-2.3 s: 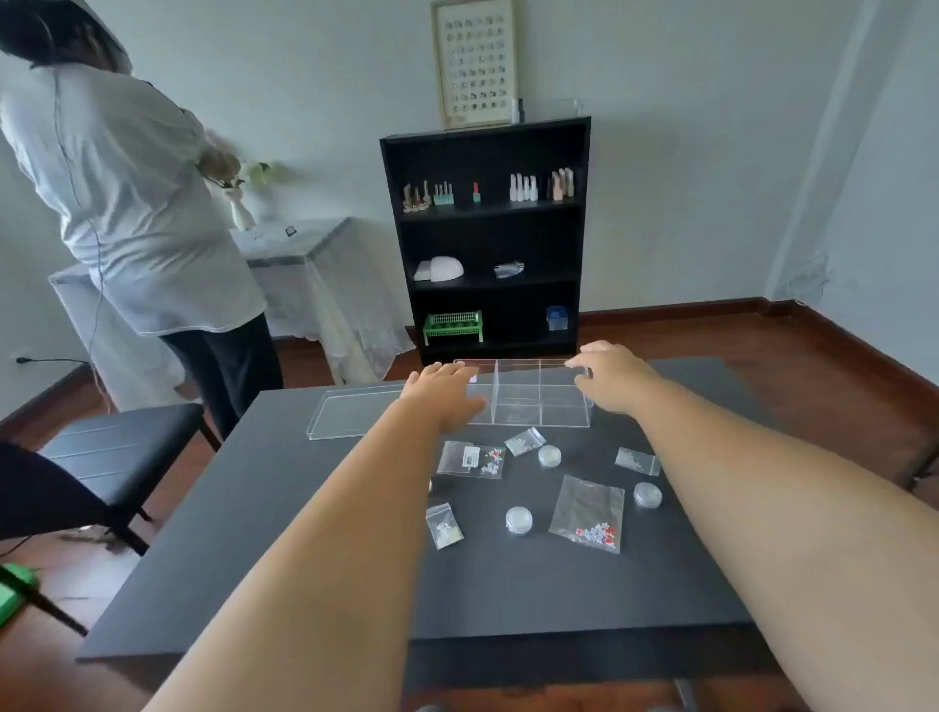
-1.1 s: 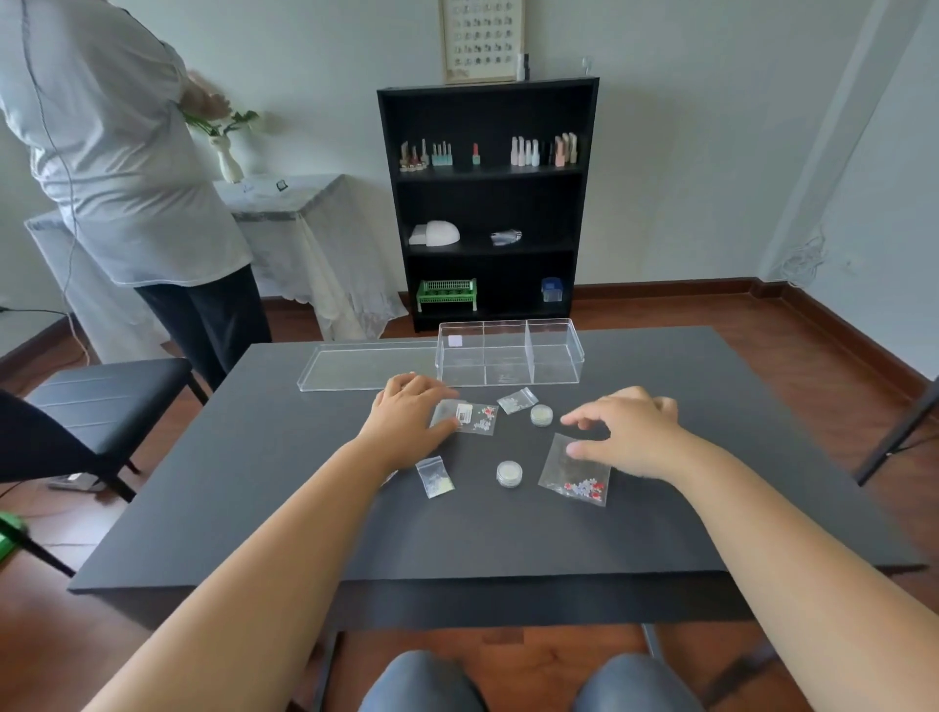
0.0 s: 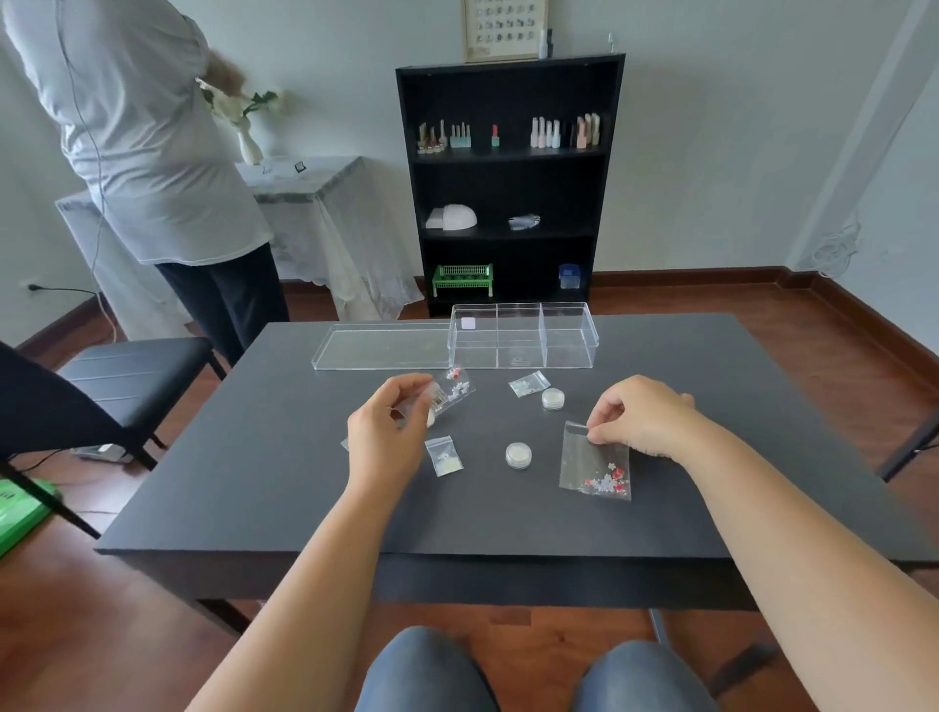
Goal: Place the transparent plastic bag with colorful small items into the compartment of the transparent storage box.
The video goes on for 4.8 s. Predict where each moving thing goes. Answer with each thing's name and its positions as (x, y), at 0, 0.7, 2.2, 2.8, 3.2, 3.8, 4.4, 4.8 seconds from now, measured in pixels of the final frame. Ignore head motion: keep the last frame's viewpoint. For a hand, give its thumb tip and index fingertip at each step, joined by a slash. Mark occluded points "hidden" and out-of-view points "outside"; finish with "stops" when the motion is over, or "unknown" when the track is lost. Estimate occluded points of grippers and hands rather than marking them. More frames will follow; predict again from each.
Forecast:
large clear bag of colorful beads: (596, 461) (484, 297) hidden hidden (471, 349) hidden hidden hidden
labeled clear bag of colorful beads: (442, 398) (435, 392) (422, 384) (494, 334) (477, 313) (476, 341) (482, 346) (482, 346)
medium clear bag of white pieces: (349, 443) (349, 443) hidden (366, 438) (362, 407) (357, 399) (356, 393) (453, 322)
left hand: (430, 392)/(432, 381) (419, 404)/(424, 396) (390, 398)/(394, 369) (383, 445)/(353, 426) (361, 403)/(339, 384) (349, 390)/(332, 379) (347, 383)/(325, 371) (444, 314)/(445, 306)
right hand: (586, 439)/(592, 437) (500, 280)/(488, 272) (431, 379)/(428, 361) (507, 332)/(509, 307) (487, 300)/(481, 281) (493, 322)/(476, 329) (489, 313)/(473, 322) (537, 356)/(539, 329)

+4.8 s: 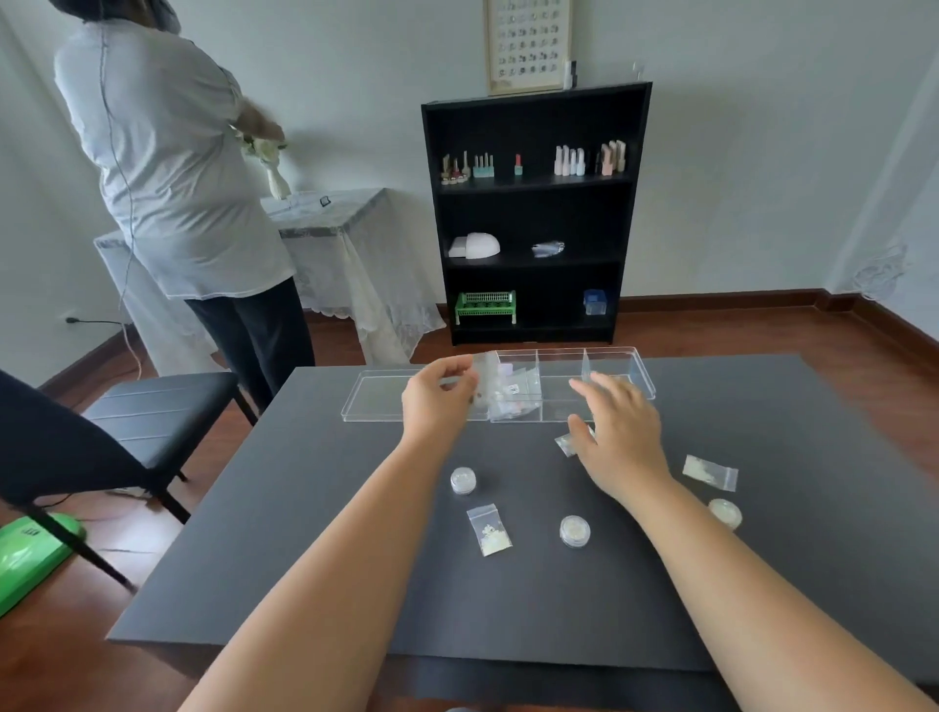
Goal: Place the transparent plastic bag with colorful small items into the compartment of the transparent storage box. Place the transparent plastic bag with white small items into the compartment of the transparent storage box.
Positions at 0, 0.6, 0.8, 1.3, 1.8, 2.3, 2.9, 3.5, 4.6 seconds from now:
medium clear bag of white pieces: (481, 380) (510, 394) (506, 398) (504, 402) (504, 402) (504, 402) (504, 402) (504, 402) hidden
small zip bag of cream pieces: (489, 529) (489, 529) (489, 529) (489, 529) (489, 529) (474, 539) (478, 549) (518, 475) (542, 404)
small zip bag of silvery pieces: (568, 443) (568, 443) (568, 443) (568, 443) (568, 443) (553, 481) (566, 472) (598, 466) (609, 454)
left hand: (471, 371)/(472, 361) (491, 379)/(505, 369) (505, 394)/(495, 366) (517, 369)/(512, 384) (489, 481)/(497, 466) (483, 554)/(498, 545) (480, 554)/(479, 511) (504, 464)/(511, 467) (534, 376)/(558, 387)
right hand: (576, 413)/(576, 382) (586, 422)/(575, 391) (592, 422)/(581, 395) (617, 431)/(606, 403) (576, 463)/(574, 436) (548, 471)/(561, 456) (572, 461)/(573, 467) (605, 462)/(605, 462) (617, 451)/(612, 443)

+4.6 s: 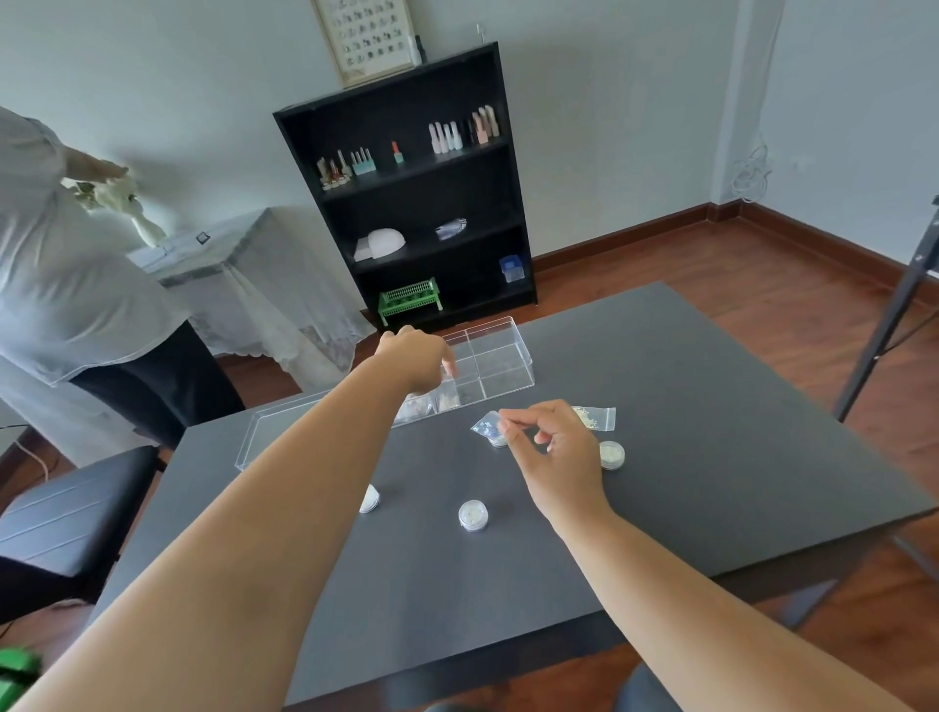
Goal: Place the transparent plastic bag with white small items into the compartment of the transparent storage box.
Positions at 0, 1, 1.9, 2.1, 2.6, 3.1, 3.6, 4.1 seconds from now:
small zip bag of silvery pieces: (490, 427) (445, 379) (445, 391) (445, 391) (445, 391) hidden hidden hidden
small zip bag of white pieces: (594, 418) (594, 418) (594, 418) (589, 417) (500, 332) (452, 367) (455, 387) (452, 391)
left hand: (429, 366)/(457, 370) (431, 436)/(413, 393) stops
right hand: (503, 422)/(495, 415) (457, 363)/(458, 371) (580, 380)/(569, 367) (596, 431)/(597, 408) (513, 322)/(503, 323) (457, 346)/(443, 360) (465, 359)/(444, 377) (469, 355)/(458, 365)

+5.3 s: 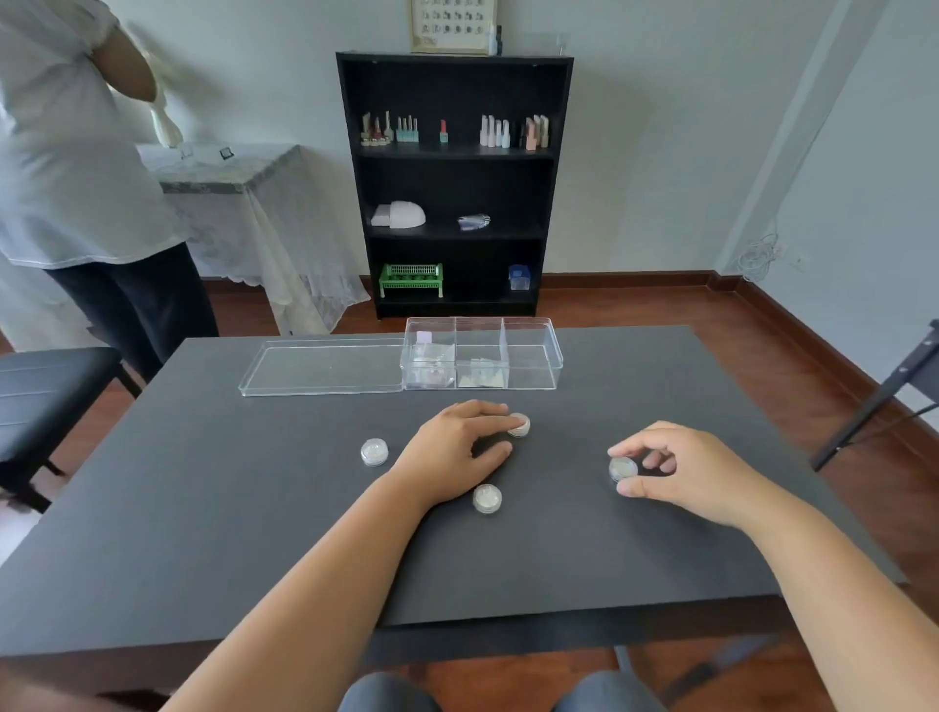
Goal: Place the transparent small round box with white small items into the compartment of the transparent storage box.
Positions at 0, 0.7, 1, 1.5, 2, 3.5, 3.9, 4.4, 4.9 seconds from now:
small round clear jar: (519, 424) (524, 352) (538, 338) (517, 377) stops
small round clear jar: (624, 470) (603, 432) (607, 433) (605, 434) (609, 416) (540, 377) stops
small round clear jar: (487, 499) (487, 499) (487, 499) (487, 499) (487, 499) (487, 499) (486, 498) (576, 441) (575, 440)
small round clear jar: (374, 452) (374, 452) (374, 452) (374, 452) (374, 452) (374, 452) (378, 451) (482, 355) (527, 337)
left hand: (506, 443)/(523, 420) (532, 360)/(539, 344) (547, 349)/(551, 345) (549, 345)/(529, 370) (544, 348)/(542, 353) (443, 423)/(453, 374) (386, 455)/(385, 427) (485, 357)/(495, 334) (524, 340)/(532, 334)
right hand: (617, 491)/(610, 465) (597, 441)/(603, 438) (602, 442)/(609, 442) (599, 441)/(604, 438) (603, 417)/(603, 405) (530, 312)/(523, 343) (483, 510)/(469, 497) (572, 450)/(566, 423) (572, 445)/(574, 415)

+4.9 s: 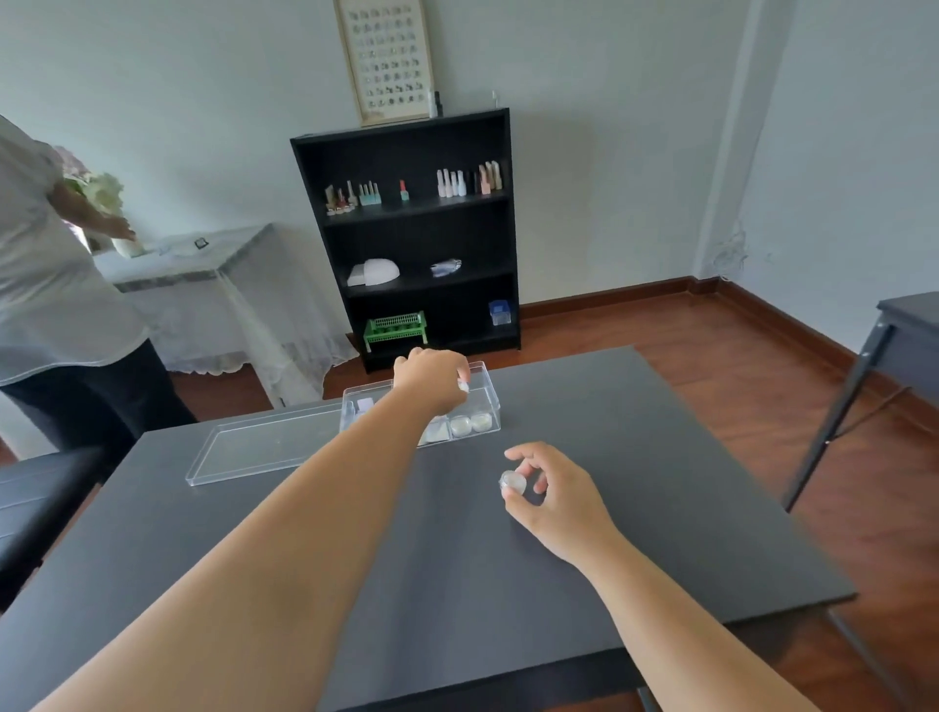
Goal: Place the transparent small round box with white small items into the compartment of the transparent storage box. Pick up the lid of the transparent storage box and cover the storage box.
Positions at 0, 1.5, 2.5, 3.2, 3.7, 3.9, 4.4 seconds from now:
small round clear jar: (512, 483) (478, 386) (474, 409) stops
small round clear jar: (461, 385) (455, 412) stops
clear rectangular storage box lid: (266, 445) (266, 445) (258, 456) (313, 527) (403, 469) (423, 452) (420, 421)
left hand: (459, 387)/(468, 381) (411, 442)/(407, 411) (250, 496)/(260, 479) (283, 556)/(311, 547) (351, 519)/(280, 473) (388, 528)/(306, 444) (388, 475)/(316, 412)
right hand: (505, 490)/(505, 459) (473, 386)/(471, 386) (507, 434)/(486, 437) (416, 518)/(404, 492) (499, 461)/(498, 451) (515, 447)/(515, 436) (493, 439)/(508, 409)

